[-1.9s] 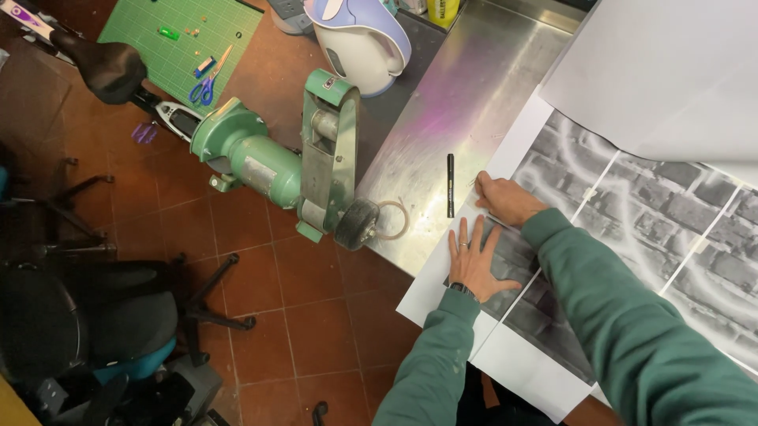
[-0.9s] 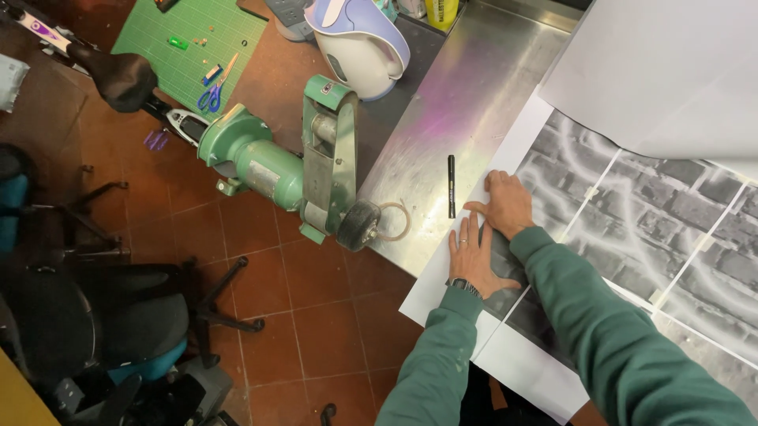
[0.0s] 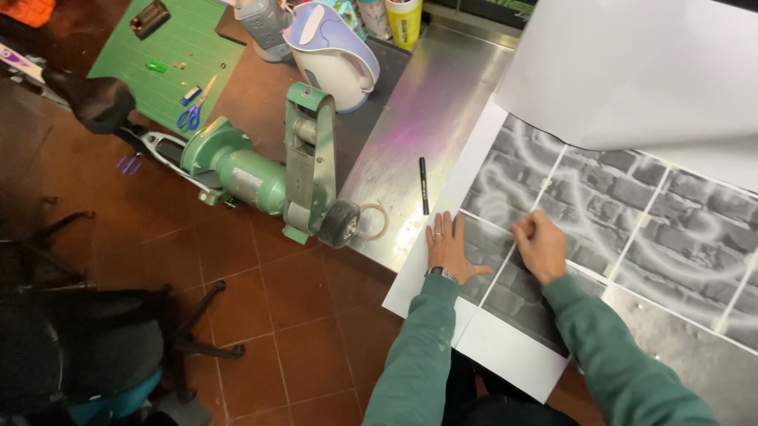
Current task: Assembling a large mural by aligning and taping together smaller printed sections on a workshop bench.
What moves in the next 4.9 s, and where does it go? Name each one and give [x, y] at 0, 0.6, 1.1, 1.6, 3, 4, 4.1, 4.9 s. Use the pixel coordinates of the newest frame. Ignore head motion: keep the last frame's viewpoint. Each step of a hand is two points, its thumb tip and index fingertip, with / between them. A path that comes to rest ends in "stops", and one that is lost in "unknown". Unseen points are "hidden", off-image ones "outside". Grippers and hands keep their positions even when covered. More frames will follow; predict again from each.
roll of masking tape: [371, 221] [371, 221] [371, 221] [371, 221] [371, 221] [511, 363] [509, 363] [487, 354]
left hand: [493, 275]/[457, 214] [489, 309]/[483, 282] [487, 323]/[484, 300] [489, 324]/[486, 300] [448, 316]/[470, 292] [512, 391]/[511, 385] [512, 390]/[507, 384] [517, 371]/[516, 368]
right hand: [515, 229]/[526, 228] [568, 382]/[556, 382] [563, 377]/[559, 383] [568, 372]/[566, 378] [570, 370]/[569, 377] [535, 370]/[529, 351] [533, 369]/[528, 358] [527, 365]/[533, 361]

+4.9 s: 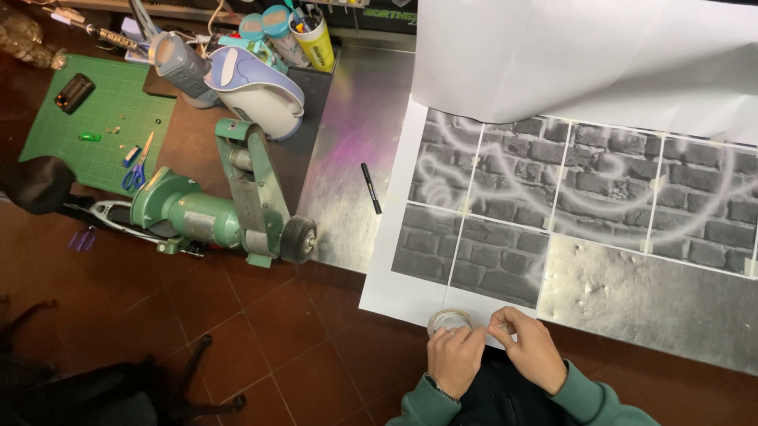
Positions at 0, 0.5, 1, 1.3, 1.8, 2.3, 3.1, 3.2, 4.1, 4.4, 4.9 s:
roll of masking tape: [450, 328] [412, 295] [331, 231] [332, 239] stops
small piece of masking tape: hidden [482, 304] [473, 300] [470, 306] [472, 306] [451, 256] [443, 266] stops
left hand: [479, 336]/[478, 333] [432, 304]/[433, 289] [349, 244]/[346, 218] [464, 317]/[454, 285] [468, 323]/[467, 322] [466, 307]/[461, 281] [450, 312]/[445, 278] [450, 312]/[445, 278] [446, 310]/[436, 274] [444, 310]/[437, 275] [441, 310]/[420, 274]
right hand: [489, 329]/[494, 325] [487, 309]/[484, 281] [481, 304]/[483, 291] [476, 305]/[475, 301] [475, 298]/[477, 295] [457, 256]/[459, 252] [443, 262]/[460, 247] [440, 260]/[459, 246] [447, 280]/[443, 266] [449, 278]/[449, 273] [456, 291]/[460, 285]

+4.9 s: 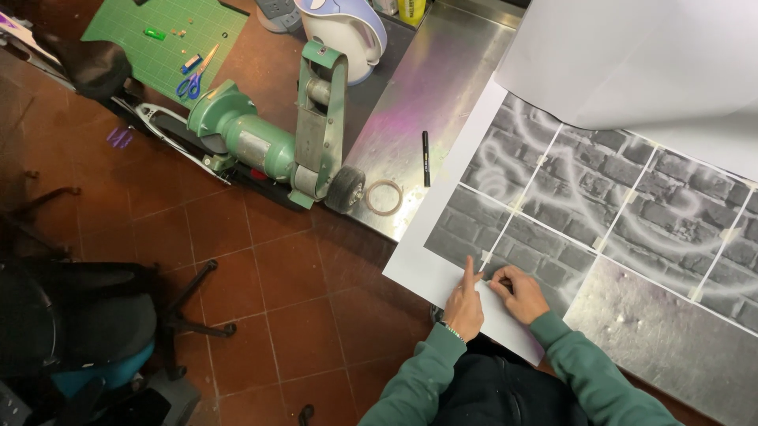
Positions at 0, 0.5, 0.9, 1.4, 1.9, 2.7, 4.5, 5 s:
left hand: [473, 300]/[464, 258] [461, 322]/[449, 305] [467, 328]/[464, 304] [465, 325]/[464, 306] [464, 325]/[466, 308] [462, 306]/[462, 309] unknown
right hand: [493, 285]/[497, 281] [470, 308]/[473, 304] [465, 316]/[468, 312] [465, 315]/[465, 306] [458, 318]/[464, 299] [502, 299]/[514, 298] outside outside

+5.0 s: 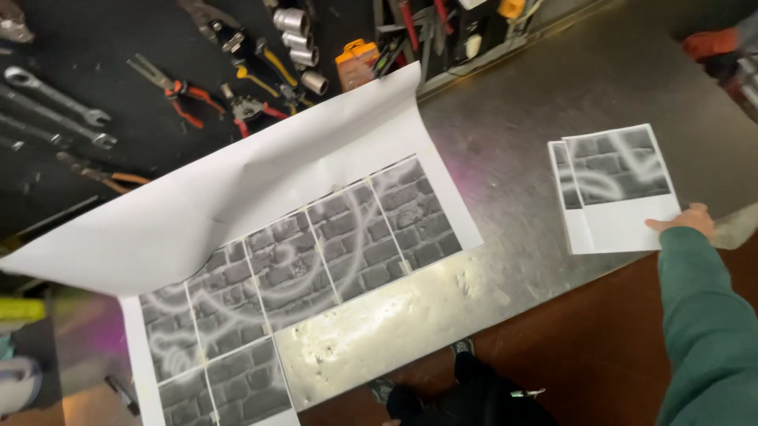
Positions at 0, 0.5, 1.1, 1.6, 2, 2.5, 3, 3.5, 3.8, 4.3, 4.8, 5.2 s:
printed brick-pattern sheet with white strokes: [623, 189] [613, 186] [464, 265] [332, 397] [324, 408] [319, 408] [315, 409] [316, 411] [314, 412] [314, 410] [314, 413] [320, 412]
right hand: [644, 221]/[690, 213] [655, 213]/[675, 206] [506, 307]/[521, 306] [394, 409]/[396, 391] [384, 399]/[395, 382] [351, 382]/[346, 350] [353, 384]/[347, 352] [358, 385]/[352, 351] [358, 388]/[352, 353] stops

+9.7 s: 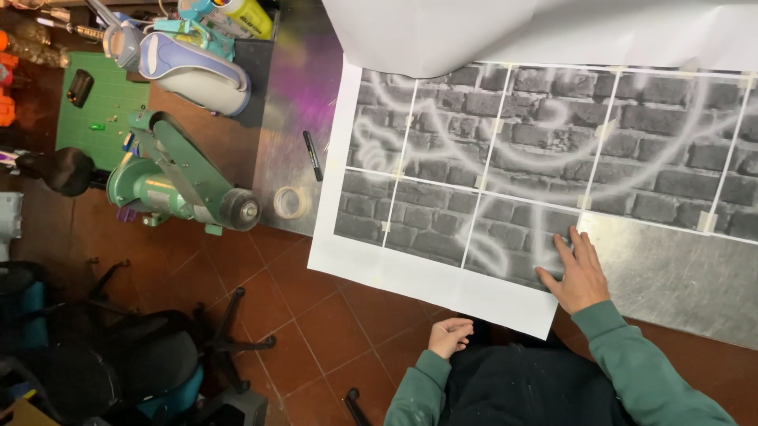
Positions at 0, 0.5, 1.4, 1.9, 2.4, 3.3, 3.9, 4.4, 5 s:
roll of masking tape: [291, 202] [291, 202] [392, 273] [426, 286] [418, 287] [378, 280] [408, 199] stops
small piece of masking tape: hidden hidden hidden hidden hidden [438, 293] [468, 265] [470, 269] [504, 222]
left hand: [470, 326]/[471, 323] [310, 249]/[306, 246] [402, 295]/[402, 287] [447, 309]/[452, 292] [444, 299]/[446, 288] [403, 303]/[411, 293] [416, 219]/[435, 201] [464, 273]/[464, 269] [471, 256]/[483, 235]
right hand: [540, 270]/[558, 236] [567, 300]/[561, 282] [403, 299]/[414, 264] [459, 317]/[466, 302] [467, 308]/[481, 293] [445, 285]/[450, 282] [472, 274]/[488, 248] [470, 274]/[476, 265] [506, 222]/[511, 208]

